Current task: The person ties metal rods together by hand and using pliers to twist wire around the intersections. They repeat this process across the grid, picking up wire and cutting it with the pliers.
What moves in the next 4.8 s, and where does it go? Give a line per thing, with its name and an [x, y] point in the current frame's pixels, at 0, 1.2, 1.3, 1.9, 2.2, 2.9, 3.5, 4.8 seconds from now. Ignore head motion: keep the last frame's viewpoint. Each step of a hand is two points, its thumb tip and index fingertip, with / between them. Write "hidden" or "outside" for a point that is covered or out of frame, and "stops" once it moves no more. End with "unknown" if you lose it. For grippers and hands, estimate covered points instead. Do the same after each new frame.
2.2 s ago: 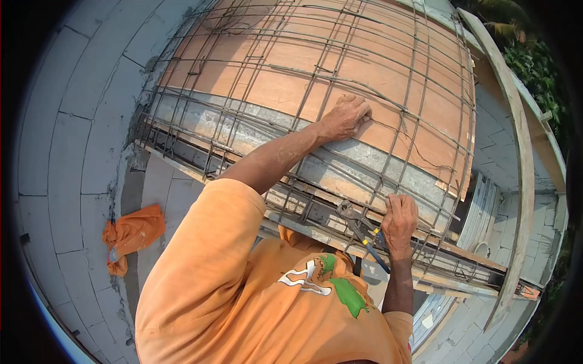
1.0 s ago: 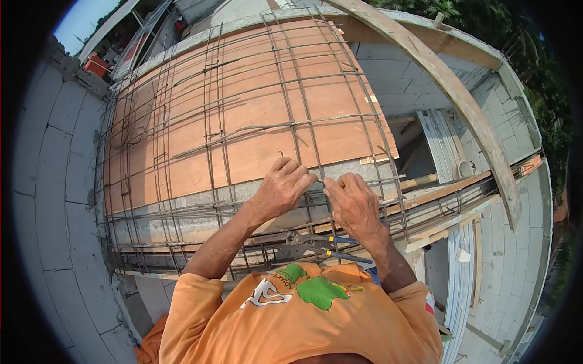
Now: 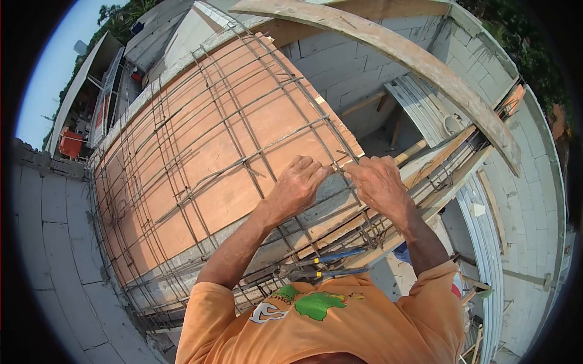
length of thin tie wire: [338, 169] [338, 117] [338, 118] [328, 117] [320, 110] [324, 112] [322, 115] [323, 102]
left hand: [313, 177]/[328, 167] [309, 114]/[311, 110] [309, 114]/[309, 113] [311, 118]/[312, 110] [312, 119]/[314, 109] [318, 117]/[317, 110] stops
right hand: [355, 172]/[354, 167] [346, 114]/[342, 114] [347, 115]/[343, 115] [339, 120]/[336, 119] [329, 110]/[331, 109] [328, 110]/[330, 109] [325, 112]/[329, 110] [330, 93]/[329, 92]

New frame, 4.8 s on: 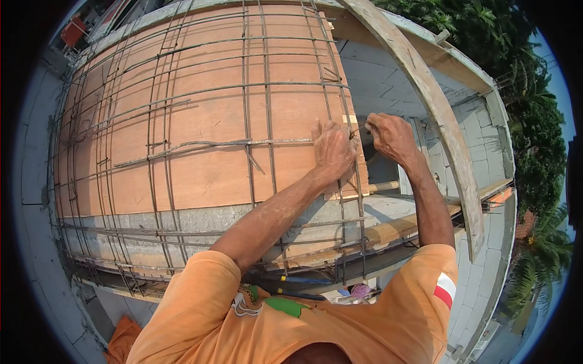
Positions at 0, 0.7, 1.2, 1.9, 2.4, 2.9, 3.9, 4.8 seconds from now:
blue and yellow handled pliers: [282, 284] [282, 284] [282, 284] [310, 294] [401, 218] [402, 150] [391, 152] [389, 148]
length of thin tie wire: [363, 128] [355, 146] [355, 145] [358, 146] [354, 151] [361, 149] [358, 146] [356, 139]
left hand: [353, 138]/[350, 135] [352, 139]/[354, 136] [352, 138]/[353, 134] [354, 138]/[355, 133] [346, 139]/[347, 125] [342, 143]/[344, 136] [340, 144]/[340, 138] [342, 137]/[338, 131]
right hand: [374, 124]/[374, 122] [363, 159]/[368, 159] [316, 286]/[315, 270] [315, 303]/[325, 285] [414, 243]/[414, 233] [427, 169]/[427, 165] [414, 159]/[416, 146] [413, 160]/[413, 154]

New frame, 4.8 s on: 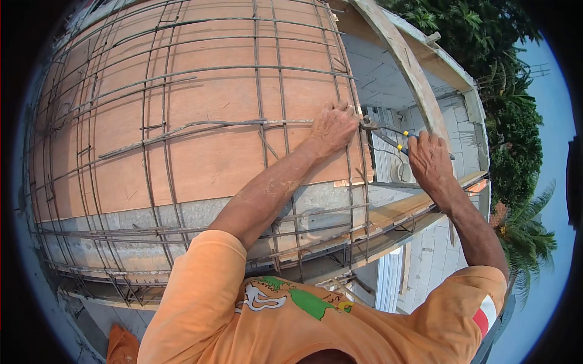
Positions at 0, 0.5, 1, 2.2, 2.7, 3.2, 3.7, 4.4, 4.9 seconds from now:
blue and yellow handled pliers: [400, 139] [400, 147] [397, 138] [399, 150] [398, 142] [394, 151] [400, 144] [401, 138] [397, 143]
length of thin tie wire: [366, 129] [384, 155] [387, 166] [394, 183] [388, 150] [384, 147] [382, 142] [385, 136] [384, 133]
left hand: [352, 127]/[348, 121] [372, 119]/[367, 127] [376, 117]/[389, 139] [383, 113]/[387, 127] [385, 108]/[390, 123] [384, 113]/[391, 128] [375, 113]/[387, 129] [377, 110]/[389, 125] [385, 107]/[389, 123]
right hand: [418, 151]/[419, 146] [416, 164]/[416, 162] [416, 146]/[420, 148] [411, 168]/[411, 165] [417, 150]/[424, 129] [400, 167]/[402, 173] [411, 165]/[417, 167] [419, 152]/[423, 150] [417, 167]/[422, 148]

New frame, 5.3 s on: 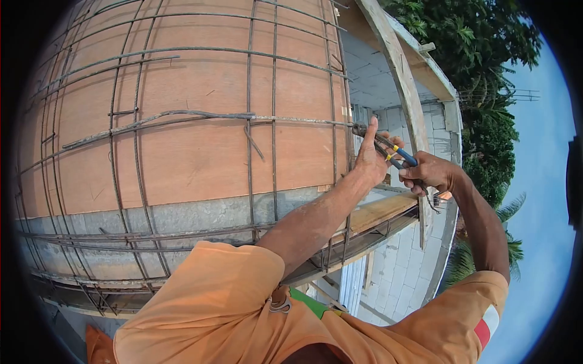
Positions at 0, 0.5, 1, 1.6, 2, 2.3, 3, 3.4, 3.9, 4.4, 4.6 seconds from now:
blue and yellow handled pliers: [391, 152] [393, 154] [389, 158] [387, 166] [379, 173] [355, 178] [345, 161] [309, 160] [315, 158] stops
length of thin tie wire: [375, 144] [379, 141] [376, 140] [375, 145] [373, 156] [349, 153] [261, 202] [298, 177] [384, 136] [406, 159] [405, 127]
left hand: [372, 115]/[384, 135] [376, 115]/[382, 131] [376, 117]/[380, 132] [377, 124]/[379, 136] [386, 142]/[377, 146] [358, 147]/[354, 150] [238, 124]/[262, 129] [307, 59]/[320, 76] [407, 122]/[397, 108] [348, 85]/[347, 72] [342, 83]/[344, 70]
right hand: [400, 174]/[406, 180] [410, 168]/[413, 153] [398, 181]/[401, 172] [383, 196]/[393, 186] [376, 199]/[379, 189] [351, 205]/[353, 192] [380, 189]/[370, 186] [353, 178]/[347, 173] [380, 143]/[375, 132] [426, 120]/[417, 121] [410, 120]/[403, 124]

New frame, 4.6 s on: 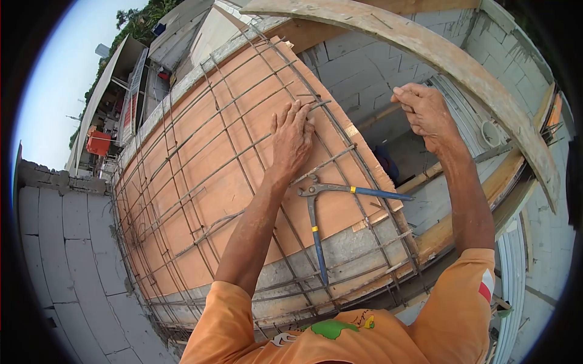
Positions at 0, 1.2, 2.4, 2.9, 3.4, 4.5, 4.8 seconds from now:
blue and yellow handled pliers: [332, 203] [332, 203] [332, 203] [332, 203] [332, 203] [333, 201] [348, 173]
length of thin tie wire: [401, 102] [345, 106] [331, 95] [331, 95] [341, 96] [342, 74] [348, 69]
left hand: [311, 118]/[306, 104] [305, 98]/[307, 99] [315, 110]/[317, 105] [319, 106]/[321, 102] [318, 102]/[317, 99] [305, 104]/[306, 93] [271, 143]/[281, 135]
right hand: [398, 89]/[396, 101] [342, 104]/[345, 103] [312, 102]/[324, 104] [315, 100]/[313, 97] [333, 95]/[343, 95] [367, 204]/[355, 187] [381, 170]/[376, 158]

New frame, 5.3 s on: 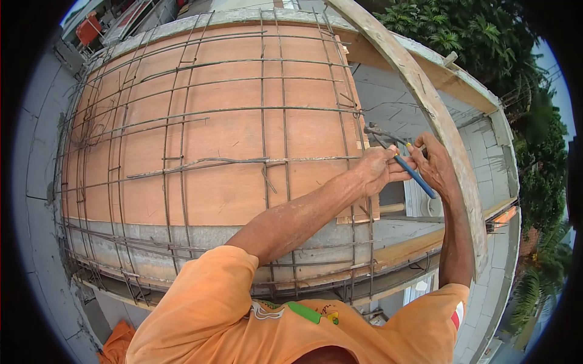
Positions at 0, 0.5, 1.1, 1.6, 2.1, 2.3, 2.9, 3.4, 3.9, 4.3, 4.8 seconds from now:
blue and yellow handled pliers: [400, 150] [403, 133] [400, 116] [397, 111] [396, 128] [392, 132] [391, 127] [396, 131] [390, 131] [400, 132] [392, 134]
left hand: [394, 144]/[401, 149] [396, 132]/[404, 134] [393, 118]/[403, 120] [393, 113]/[400, 112] [367, 94]/[388, 104] [366, 96]/[376, 111] [355, 93]/[377, 102] [371, 98]/[381, 107] [378, 99]/[384, 108] [377, 101]/[390, 110] [369, 99]/[382, 110]
right hand: [410, 147]/[422, 145] [416, 149]/[419, 140] [413, 123]/[415, 109] [412, 115]/[411, 102] [398, 134]/[412, 144] [387, 147]/[404, 153] [409, 138]/[414, 146] [410, 158]/[423, 133] [399, 149]/[411, 150] [431, 150]/[422, 127] [403, 150]/[411, 151]

